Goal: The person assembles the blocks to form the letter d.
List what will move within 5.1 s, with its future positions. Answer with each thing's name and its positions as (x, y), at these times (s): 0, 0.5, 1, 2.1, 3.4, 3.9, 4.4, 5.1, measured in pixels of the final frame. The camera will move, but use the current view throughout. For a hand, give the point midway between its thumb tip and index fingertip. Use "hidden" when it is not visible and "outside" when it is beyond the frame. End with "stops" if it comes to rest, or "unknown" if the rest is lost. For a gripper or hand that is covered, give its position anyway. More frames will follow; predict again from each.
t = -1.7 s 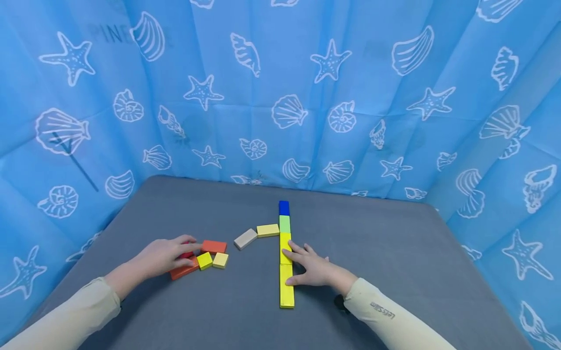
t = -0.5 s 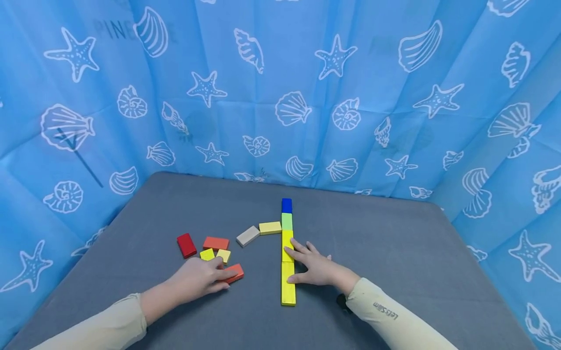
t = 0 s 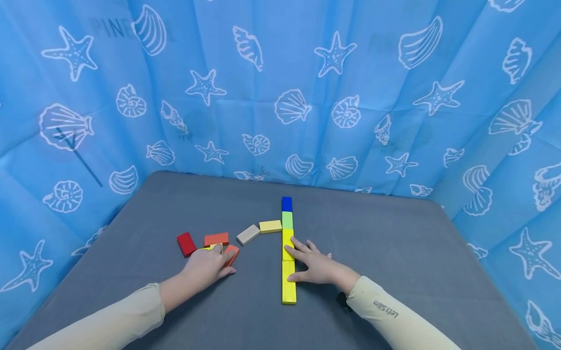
red rectangular block: (186, 244) (186, 244) (186, 244) (186, 244) (192, 242) (231, 282) (234, 292) (237, 289)
left hand: (238, 265) (243, 263) (242, 262) (225, 249) (204, 248) (241, 288) (240, 297) (237, 292)

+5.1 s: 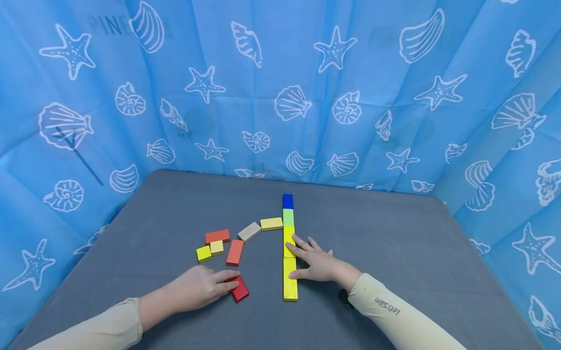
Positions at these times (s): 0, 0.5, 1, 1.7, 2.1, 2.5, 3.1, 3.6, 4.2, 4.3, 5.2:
salmon rectangular block: (217, 235) (217, 235) (217, 235) (217, 235) (215, 231) (216, 232) (240, 262) (265, 299) stops
left hand: (239, 290) (241, 286) (237, 279) (215, 240) (216, 237) (217, 235) (238, 265) (265, 303) (265, 304) (265, 303) (258, 292)

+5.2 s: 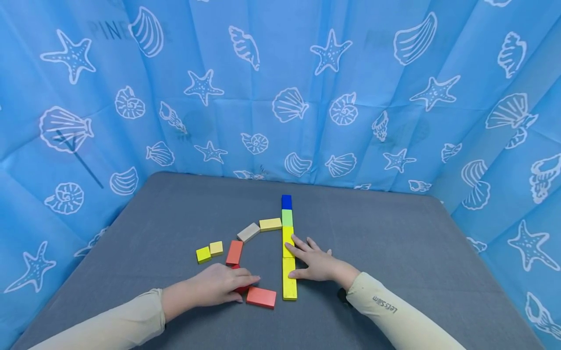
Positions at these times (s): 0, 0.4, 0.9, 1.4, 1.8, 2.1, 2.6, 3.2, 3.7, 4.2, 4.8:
left hand: (257, 292) (256, 293) (257, 296) (261, 299) (256, 273) (245, 264) (242, 263) (240, 287) (256, 303) (255, 305) (224, 261)

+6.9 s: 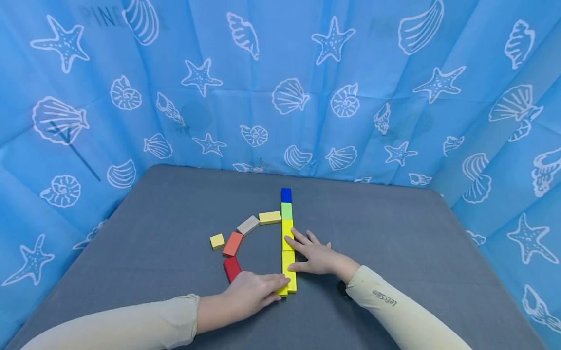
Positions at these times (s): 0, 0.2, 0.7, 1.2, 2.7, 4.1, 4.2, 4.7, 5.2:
left hand: (291, 291) (289, 293) (284, 294) (286, 297) (268, 294) (236, 282) (237, 282) (235, 273) (225, 248)

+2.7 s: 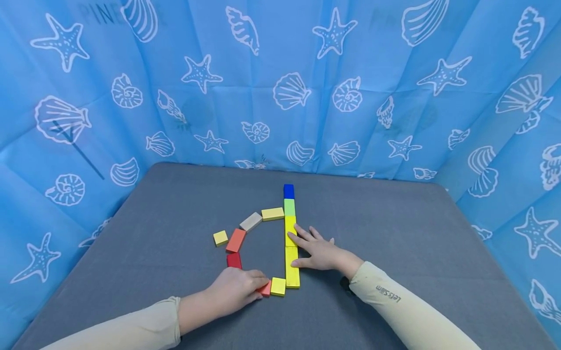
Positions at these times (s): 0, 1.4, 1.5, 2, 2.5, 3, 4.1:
pale yellow square block: (220, 237) (220, 237) (220, 237) (220, 237) (220, 237) (218, 236) (293, 309)
left hand: (271, 291) (239, 279) (240, 279) (238, 270) (228, 245) (226, 244) (297, 318)

